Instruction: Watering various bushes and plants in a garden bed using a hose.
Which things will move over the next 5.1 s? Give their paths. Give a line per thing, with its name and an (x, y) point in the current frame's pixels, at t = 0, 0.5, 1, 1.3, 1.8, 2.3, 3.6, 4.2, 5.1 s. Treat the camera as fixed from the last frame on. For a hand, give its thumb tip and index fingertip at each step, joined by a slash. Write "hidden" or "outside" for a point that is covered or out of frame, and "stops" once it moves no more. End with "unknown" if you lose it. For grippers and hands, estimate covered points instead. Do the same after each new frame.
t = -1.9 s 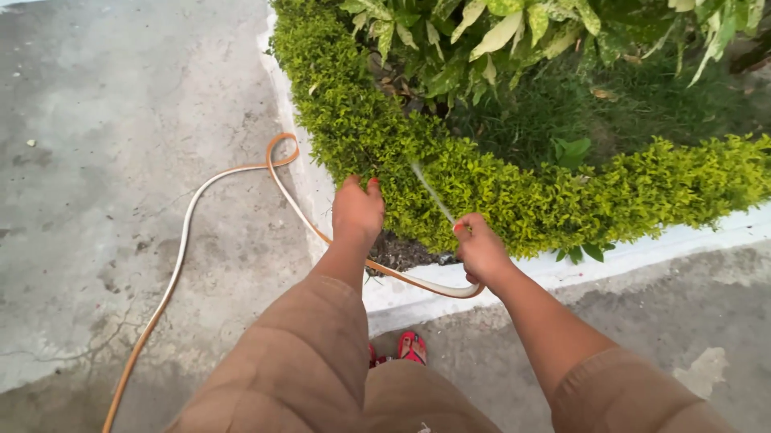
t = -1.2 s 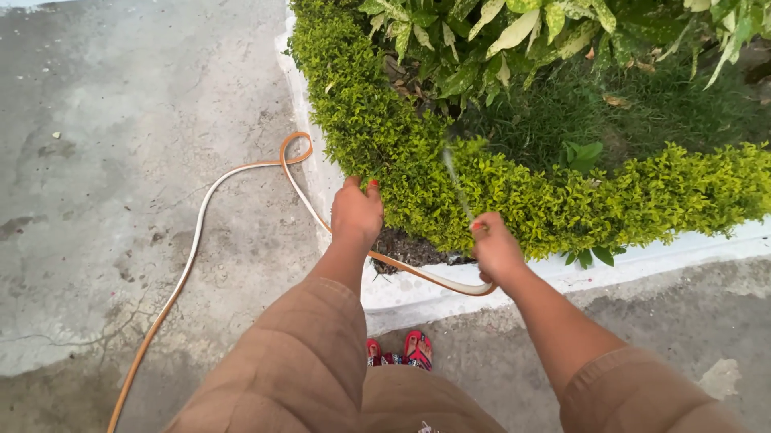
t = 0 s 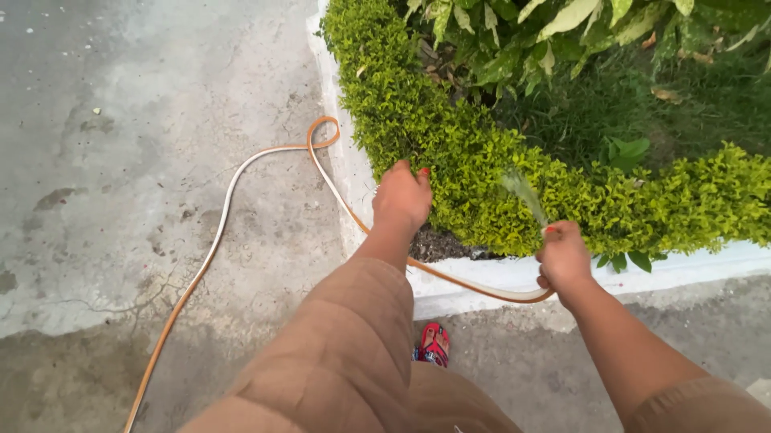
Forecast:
orange and white garden hose: (311, 147) (312, 149) (314, 150) (313, 152) (314, 148) (315, 160) (340, 175) (330, 168) (331, 166)
left hand: (423, 171)/(405, 164) (449, 158)/(430, 156) (434, 184)/(438, 162) (451, 182)/(447, 160) (452, 182)/(442, 162) (481, 188)/(472, 169) (509, 204)/(492, 185) (492, 208)/(475, 188) (485, 153)/(462, 154)
right hand: (547, 231)/(547, 229) (585, 234)/(580, 235) (572, 222)/(571, 219) (539, 227)/(539, 226) (525, 235)/(523, 239) (694, 255)/(687, 252) (652, 253)/(645, 238) (660, 239)/(661, 232) (573, 240)/(577, 237)

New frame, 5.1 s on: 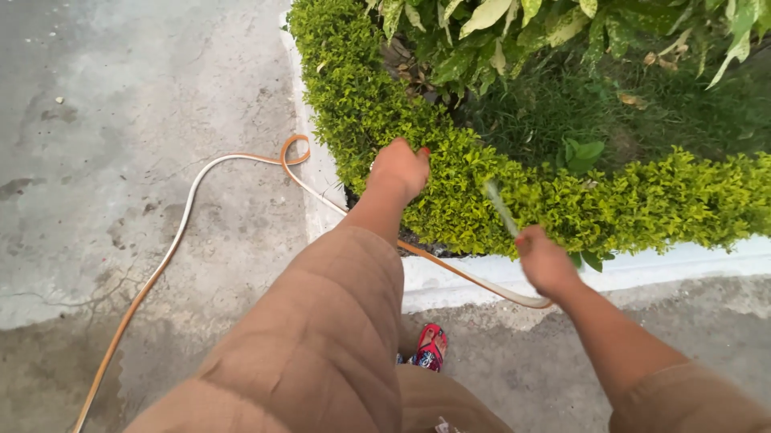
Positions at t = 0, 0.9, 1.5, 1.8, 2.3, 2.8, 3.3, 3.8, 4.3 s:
orange and white garden hose: (284, 162) (284, 169) (283, 169) (283, 170) (291, 173) (284, 182) (288, 183) (280, 177) (272, 166)
left hand: (425, 151)/(407, 152) (417, 171)/(396, 170) (420, 178)/(402, 176) (417, 179)/(398, 177) (428, 173)/(409, 169) (441, 157)/(419, 154) (452, 155)/(430, 154) (440, 153)/(420, 150) (416, 143)/(398, 141)
right hand: (519, 239)/(524, 236) (523, 265)/(529, 265) (533, 257)/(538, 254) (590, 259)/(595, 255) (555, 244)/(557, 232) (551, 190)/(553, 190) (583, 186)/(590, 185) (558, 202)/(561, 196) (544, 193)/(550, 194)

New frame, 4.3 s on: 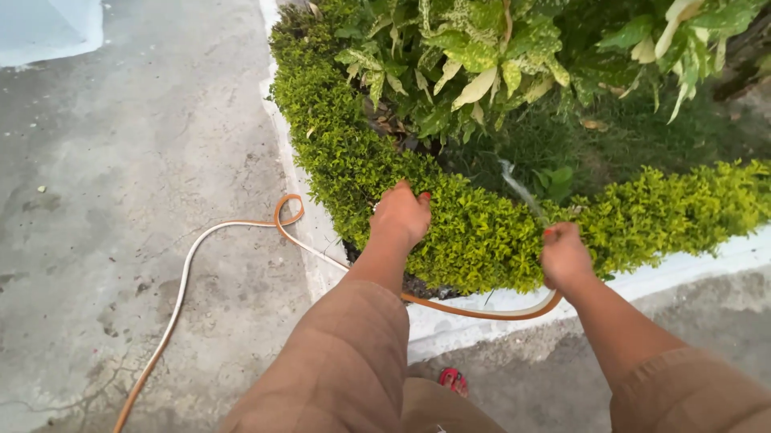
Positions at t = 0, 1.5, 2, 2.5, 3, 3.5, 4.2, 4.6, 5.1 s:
left hand: (426, 196)/(406, 193) (417, 200)/(399, 198) (416, 200)/(397, 194) (422, 192)/(406, 188) (421, 196)/(404, 194) (417, 199)/(401, 195) (418, 195)/(403, 189) (431, 162)/(411, 157) (432, 166)/(414, 159)
right hand: (549, 232)/(553, 232) (543, 233)/(551, 231) (548, 239)/(555, 237) (556, 254)/(560, 253) (548, 241)/(554, 244) (549, 243)/(554, 244) (566, 243)/(572, 244) (557, 231)/(565, 229) (556, 230)/(564, 231)

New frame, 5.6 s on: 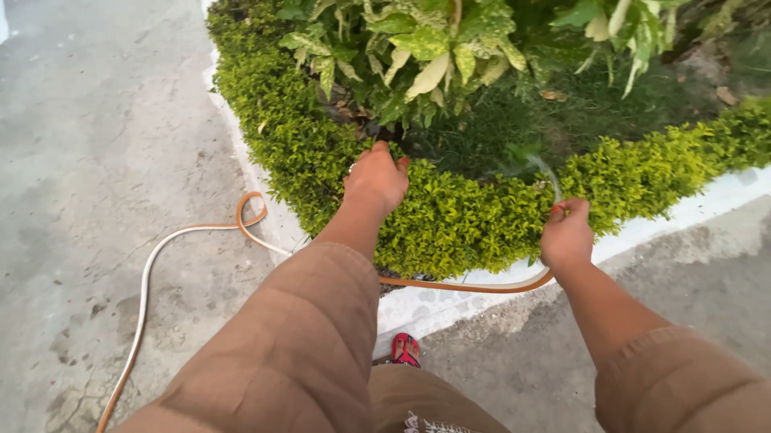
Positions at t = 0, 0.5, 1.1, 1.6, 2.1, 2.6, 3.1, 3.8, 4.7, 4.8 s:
left hand: (404, 162)/(383, 152) (416, 165)/(397, 155) (412, 166)/(392, 159) (406, 174)/(386, 162) (395, 174)/(374, 168) (373, 181)/(353, 176) (350, 187)/(330, 173) (353, 130)/(337, 132) (316, 154)/(295, 160) (316, 154)/(295, 160)
right hand: (557, 210)/(565, 205) (571, 225)/(577, 228) (552, 218)/(562, 214) (547, 226)/(551, 227) (528, 214)/(535, 208) (511, 210)/(517, 203) (495, 218)/(500, 213) (472, 195)/(477, 190) (445, 194)/(448, 191) (445, 195)/(449, 192)

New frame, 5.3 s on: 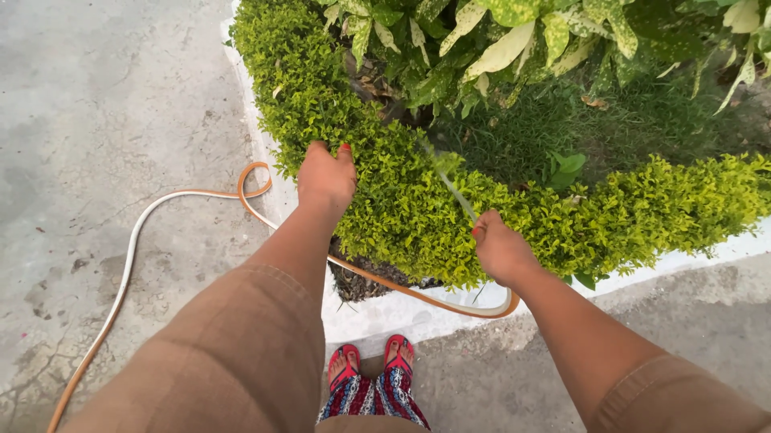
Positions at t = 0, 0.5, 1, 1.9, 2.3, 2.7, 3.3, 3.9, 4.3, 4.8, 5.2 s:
orange and white garden hose: (241, 196) (238, 198) (242, 195) (240, 198) (244, 195) (249, 181) (242, 203) (232, 196) (230, 201) (232, 211) (233, 201)
left hand: (345, 147)/(319, 146) (344, 152)/(319, 149) (350, 152)/(326, 151) (364, 148)/(336, 140) (375, 140)/(352, 141) (401, 109)/(377, 107) (323, 131)/(301, 129) (285, 157)/(265, 161) (285, 168)/(267, 171) (286, 167)/(263, 169) (285, 177)/(263, 180)
right hand: (476, 231)/(481, 231) (472, 218)/(475, 216) (479, 227)/(481, 226) (530, 206)/(537, 202) (529, 224)/(537, 220) (516, 231)/(521, 229) (489, 244)/(492, 242) (432, 212)/(436, 210) (446, 248)/(451, 250) (419, 219)/(423, 216) (487, 240)/(490, 234)

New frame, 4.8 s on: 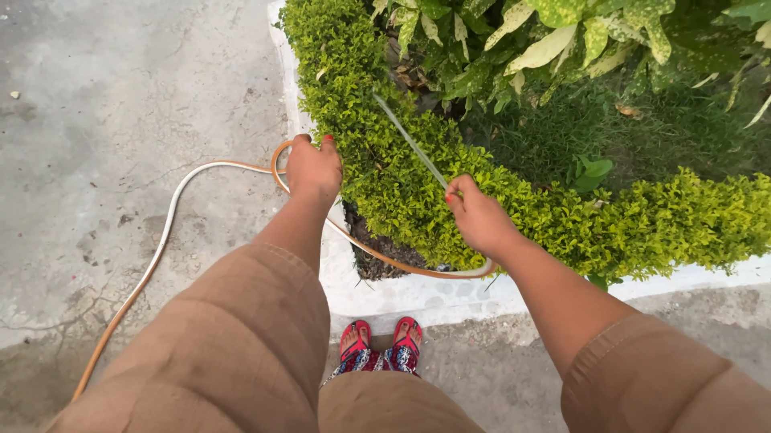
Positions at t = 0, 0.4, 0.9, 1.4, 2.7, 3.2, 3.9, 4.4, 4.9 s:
orange and white garden hose: (275, 172) (272, 168) (277, 159) (280, 165) (287, 165) (289, 164) (291, 161) (289, 159) (288, 166)
left hand: (327, 137)/(304, 138) (325, 147)/(303, 149) (386, 159)/(362, 151) (406, 165)/(384, 159) (435, 170)/(414, 156) (451, 167)/(430, 154) (454, 162)/(433, 148) (446, 159)/(428, 145) (479, 146)/(458, 131)
right hand: (447, 198)/(451, 196) (510, 228)/(513, 224) (537, 257)/(541, 258) (506, 263)/(507, 260) (584, 269)/(587, 266) (577, 297)/(581, 283) (632, 281)/(642, 279) (636, 278)/(645, 273) (638, 278)/(635, 277)

